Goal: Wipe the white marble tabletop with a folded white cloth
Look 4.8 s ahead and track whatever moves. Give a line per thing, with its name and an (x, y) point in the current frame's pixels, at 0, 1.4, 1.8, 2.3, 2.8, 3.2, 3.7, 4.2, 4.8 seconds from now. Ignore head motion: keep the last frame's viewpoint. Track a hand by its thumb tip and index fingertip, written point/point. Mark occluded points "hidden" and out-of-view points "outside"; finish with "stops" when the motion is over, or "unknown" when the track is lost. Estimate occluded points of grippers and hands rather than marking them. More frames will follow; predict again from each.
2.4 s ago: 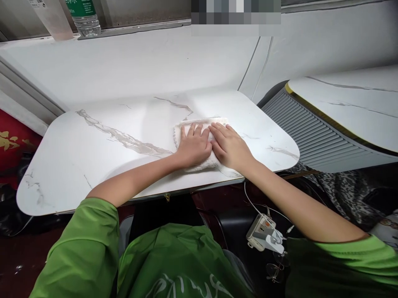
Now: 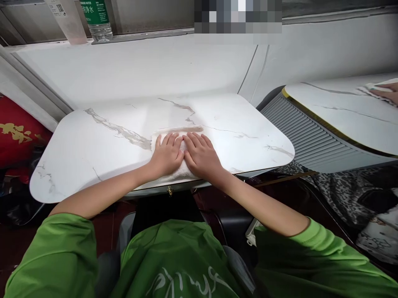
folded white cloth: (178, 156) (165, 109) (165, 111) (164, 142) (156, 165) (147, 143) (141, 120) (142, 112) (141, 120)
left hand: (178, 151)/(183, 139) (162, 102)/(165, 98) (161, 108)/(165, 101) (161, 139)/(164, 129) (154, 161)/(161, 150) (144, 138)/(146, 129) (138, 115)/(142, 110) (138, 106)/(141, 102) (137, 117)/(141, 110)
right hand: (185, 151)/(181, 138) (165, 99)/(162, 97) (167, 105)/(164, 101) (168, 139)/(166, 127) (160, 163)/(160, 149) (150, 140)/(146, 130) (143, 115)/(140, 111) (141, 106)/(139, 104) (143, 117)/(141, 110)

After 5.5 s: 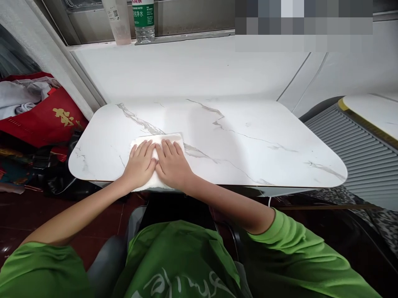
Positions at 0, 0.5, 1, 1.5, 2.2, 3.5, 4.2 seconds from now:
folded white cloth: (156, 161) (152, 147) (149, 118) (150, 110) (149, 119) (123, 133) (128, 113)
left hand: (153, 158)/(156, 145) (147, 144)/(151, 134) (145, 116)/(150, 111) (146, 105)/(151, 101) (144, 117)/(149, 111) (119, 131)/(124, 123) (125, 110)/(130, 105)
right hand: (156, 161)/(157, 145) (153, 145)/(152, 134) (150, 116)/(148, 111) (151, 106)/(149, 103) (149, 117)/(149, 112) (122, 131)/(123, 123) (127, 109)/(128, 106)

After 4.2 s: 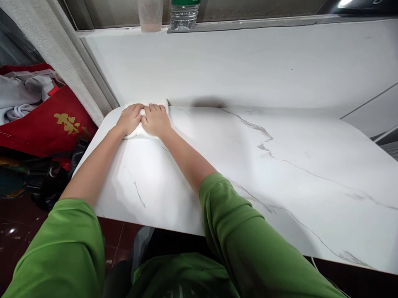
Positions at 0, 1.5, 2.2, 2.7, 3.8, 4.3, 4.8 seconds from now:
folded white cloth: (144, 119) (108, 169) (122, 124) (125, 118) (162, 159) (197, 155) (197, 155)
left hand: (141, 115)/(147, 109) (101, 165)/(107, 151) (118, 120)/(122, 113) (121, 113)/(125, 108) (153, 158)/(159, 145) (190, 151)/(195, 140) (189, 150)/(196, 140)
right hand: (145, 115)/(145, 110) (103, 167)/(107, 150) (122, 119)/(122, 114) (125, 113)/(124, 109) (199, 115)/(186, 111) (353, 8)/outside (350, 19)/outside

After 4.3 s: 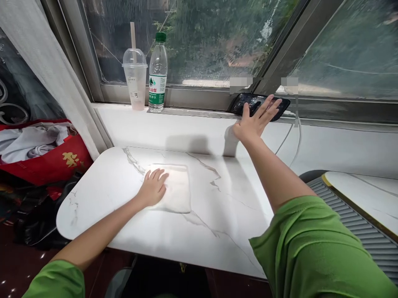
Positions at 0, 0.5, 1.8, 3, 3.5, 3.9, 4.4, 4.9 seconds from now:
folded white cloth: (169, 188) (169, 188) (179, 206) (194, 191) (234, 234) (222, 190) (212, 165) (212, 165)
left hand: (163, 184)/(168, 176) (162, 184)/(168, 176) (180, 203)/(180, 188) (195, 188)/(195, 177) (241, 234)/(236, 212) (226, 188)/(226, 177) (214, 163)/(215, 157) (214, 162)/(214, 155)
right hand: (234, 118)/(242, 105) (239, 120)/(244, 110) (181, 199)/(176, 184) (199, 187)/(193, 174) (245, 232)/(230, 208) (229, 188)/(218, 176) (217, 162)/(209, 155) (217, 161)/(209, 154)

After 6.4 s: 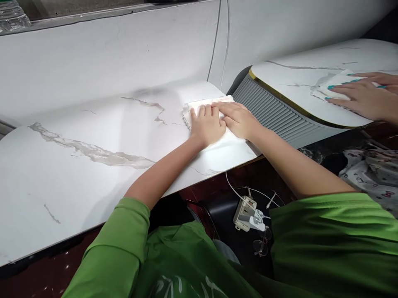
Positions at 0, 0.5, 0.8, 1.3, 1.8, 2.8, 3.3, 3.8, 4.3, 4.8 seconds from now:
folded white cloth: (216, 123) (194, 102) (187, 95) (184, 95) (187, 136) (176, 122) (171, 103) (170, 100) (167, 114) (163, 165)
left hand: (219, 118)/(219, 109) (197, 98)/(200, 90) (191, 90)/(192, 84) (185, 92)/(187, 85) (188, 134)/(188, 121) (177, 117)/(179, 109) (171, 97)/(174, 92) (168, 93)/(170, 90) (167, 110)/(167, 102) (166, 161)/(166, 146)
right hand: (222, 118)/(209, 108) (201, 97)/(190, 92) (193, 88)/(183, 87) (190, 90)/(183, 87) (195, 133)/(186, 121) (182, 116)/(174, 110) (175, 97)/(166, 92) (173, 90)/(165, 87) (172, 110)/(165, 102) (171, 161)/(163, 144)

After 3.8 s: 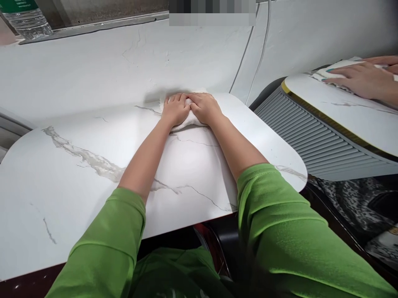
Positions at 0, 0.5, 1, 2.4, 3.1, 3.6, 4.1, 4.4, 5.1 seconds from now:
folded white cloth: (186, 110) (182, 126) (173, 187) (159, 115) (157, 155) (151, 191) (140, 138) (140, 124) (139, 127)
left hand: (185, 103)/(187, 99) (182, 123)/(183, 113) (177, 185)/(179, 165) (156, 109)/(159, 104) (155, 152)/(159, 139) (148, 188)/(154, 168) (134, 135)/(143, 128) (133, 120)/(141, 115) (133, 125)/(139, 115)
right hand: (190, 100)/(182, 96) (189, 123)/(181, 113) (183, 185)/(175, 163) (160, 105)/(156, 103) (160, 152)/(157, 136) (156, 184)/(148, 170) (142, 130)/(137, 128) (139, 117)/(136, 116) (140, 122)/(136, 115)

